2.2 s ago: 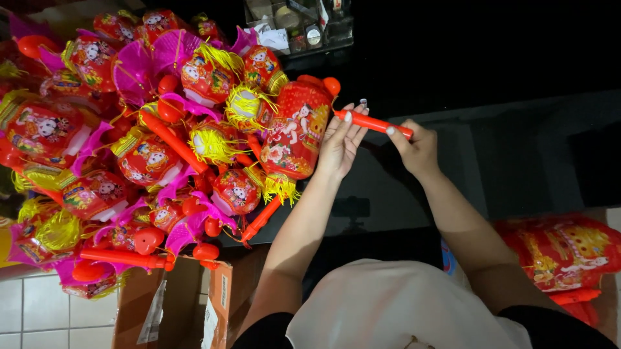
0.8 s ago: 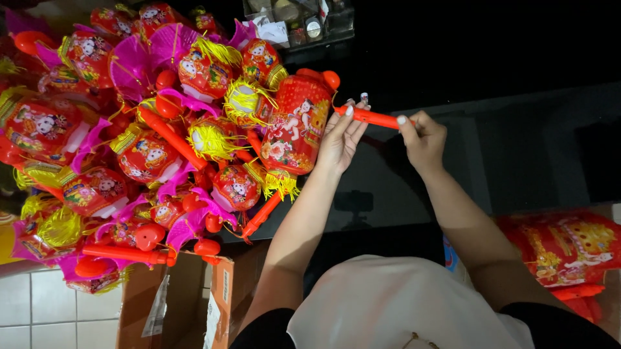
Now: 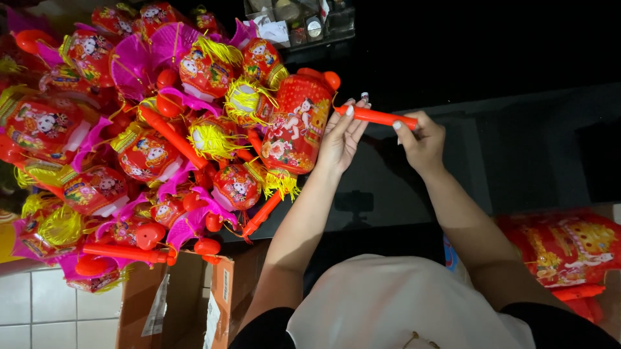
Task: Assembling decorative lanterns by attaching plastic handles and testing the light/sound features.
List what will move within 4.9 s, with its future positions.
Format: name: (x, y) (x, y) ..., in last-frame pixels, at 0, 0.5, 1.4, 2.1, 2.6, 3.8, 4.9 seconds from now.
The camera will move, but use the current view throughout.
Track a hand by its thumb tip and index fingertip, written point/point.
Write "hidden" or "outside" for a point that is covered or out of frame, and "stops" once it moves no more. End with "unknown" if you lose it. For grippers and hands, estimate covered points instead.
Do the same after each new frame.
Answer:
red plastic handle tube: (383, 118) (383, 118) (384, 120) (362, 113) (355, 117) (356, 116) (375, 123)
left hand: (351, 110)/(354, 101) (351, 111)/(354, 101) (352, 111)/(355, 101) (351, 111)/(353, 110) (347, 110)/(348, 111) (358, 111)/(351, 114) (386, 132)/(367, 123)
right hand: (393, 120)/(397, 125) (397, 118)/(395, 113) (392, 125)/(396, 118) (373, 134)/(366, 121) (358, 146)/(371, 101) (367, 109)/(370, 99) (397, 77)/(395, 75)

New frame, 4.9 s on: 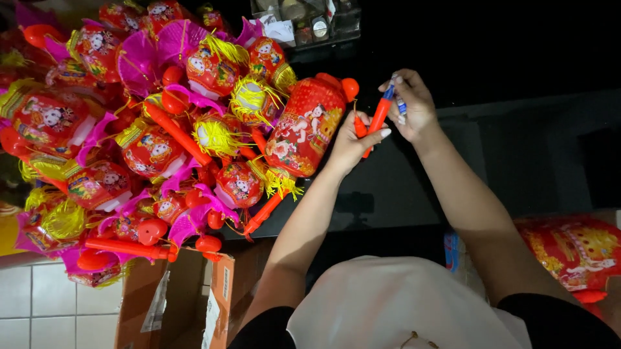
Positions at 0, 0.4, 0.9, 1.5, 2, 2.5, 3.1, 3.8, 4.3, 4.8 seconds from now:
red cylindrical lantern with floral print and yellow tassel: (306, 127) (305, 127) (305, 127) (306, 127) (304, 125) (303, 124) (298, 118) stops
red plastic handle tube: (376, 124) (371, 123) (373, 123) (373, 123) (361, 105) (375, 97) (375, 105) (378, 117) (376, 118) (375, 122)
blue and white battery: (402, 107) (396, 114) (383, 93) hidden hidden hidden hidden hidden hidden hidden
left hand: (388, 133)/(369, 123) (381, 127)/(363, 122) (381, 128)/(364, 124) (380, 126)/(362, 124) (362, 104)/(353, 110) (368, 100)/(366, 98) (347, 87)/(352, 97) (348, 88)/(353, 94) (349, 93)/(351, 92) (348, 93)/(350, 95)
right hand: (399, 79)/(398, 76) (388, 85)/(379, 90) (389, 92)/(393, 69) (386, 87)/(387, 86) (361, 116)/(362, 93) (384, 109)/(377, 94) (382, 119)/(378, 106) (377, 126)/(381, 113) (373, 124)/(377, 116) (374, 128)/(378, 120)

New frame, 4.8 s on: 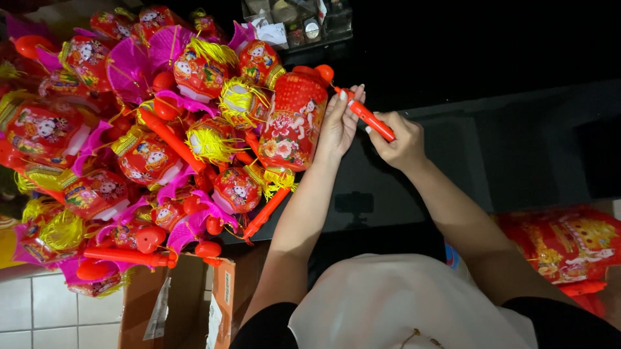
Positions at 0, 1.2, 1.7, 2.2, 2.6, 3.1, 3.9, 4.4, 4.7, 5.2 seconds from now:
left hand: (344, 92)/(345, 94) (347, 96)/(351, 85) (353, 95)/(356, 83) (356, 98)/(357, 84) (354, 97)/(361, 86) (361, 103)/(366, 89) (363, 104)/(368, 91) (365, 107)/(374, 94) (367, 107)/(372, 93) (364, 105)/(369, 92)
right hand: (371, 127)/(374, 118) (372, 123)/(374, 115) (375, 122)/(377, 114) (371, 121)/(376, 116) (377, 118)/(368, 118) (381, 113)/(375, 129) (372, 122)/(378, 115) (383, 113)/(374, 128) (375, 123)/(377, 118) (373, 125)/(379, 114)

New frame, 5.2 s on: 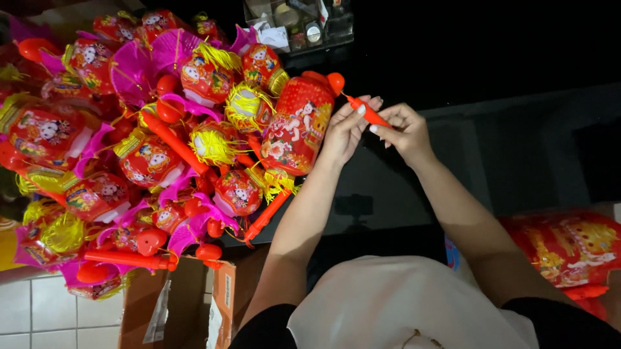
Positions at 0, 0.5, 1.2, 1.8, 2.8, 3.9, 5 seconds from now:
red cylindrical lantern with floral print and yellow tassel: (298, 125) (298, 126) (299, 125) (299, 125) (323, 113) (350, 116) (348, 119)
red plastic handle tube: (376, 119) (376, 120) (380, 131) (379, 131) (393, 111) (398, 117) (397, 122)
left hand: (365, 108)/(369, 95) (364, 110)/(369, 97) (367, 109)/(374, 98) (369, 114)/(374, 101) (341, 163)/(299, 99) (334, 121)/(339, 105) (335, 128)/(343, 117)
right hand: (374, 128)/(379, 117) (370, 129)/(372, 119) (378, 116)/(375, 134) (379, 122)/(366, 122) (394, 111)/(381, 110) (399, 104)/(384, 111) (398, 108)/(384, 105)

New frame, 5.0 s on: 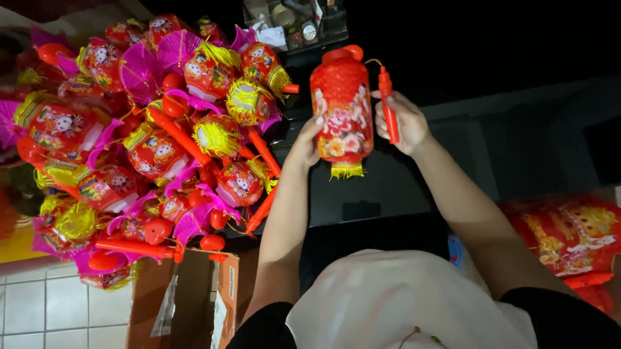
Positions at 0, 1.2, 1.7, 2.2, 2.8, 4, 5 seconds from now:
red cylindrical lantern with floral print and yellow tassel: (343, 111) (356, 184) (350, 150) (327, 124) (315, 120) (294, 122) (294, 122)
red plastic handle tube: (389, 111) (407, 166) (395, 155) (397, 122) (388, 114) (379, 105) (383, 103)
left hand: (329, 119)/(337, 108) (338, 206)/(353, 221) (319, 149)/(346, 147) (344, 141)/(313, 115) (356, 134)/(332, 111) (359, 97)/(362, 84) (352, 94)/(358, 84)
right hand: (389, 98)/(376, 96) (402, 196)/(394, 192) (395, 144)/(386, 140) (391, 109)/(384, 107) (387, 103)/(377, 110) (395, 101)/(399, 123) (393, 109)/(398, 107)

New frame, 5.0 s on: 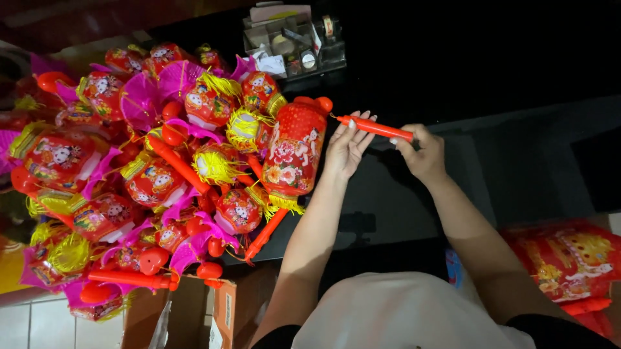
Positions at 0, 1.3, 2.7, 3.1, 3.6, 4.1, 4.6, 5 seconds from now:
red plastic handle tube: (383, 130) (388, 133) (382, 138) (368, 158) (368, 155) (412, 104) (367, 132) (365, 132)
blue and white battery: hidden hidden hidden hidden hidden (369, 141) (357, 131) hidden
left hand: (354, 121)/(359, 110) (362, 125)/(365, 113) (351, 119)/(358, 115) (345, 118)/(355, 116) (345, 119)/(361, 116) (359, 120)/(376, 122) (340, 117)/(354, 114) (345, 119)/(354, 114)
right hand: (394, 135)/(398, 134) (391, 139)/(400, 139) (386, 148)/(395, 142) (370, 167)/(370, 161) (363, 158)/(368, 147) (428, 89)/(421, 89) (353, 143)/(359, 122) (359, 133)/(359, 119)

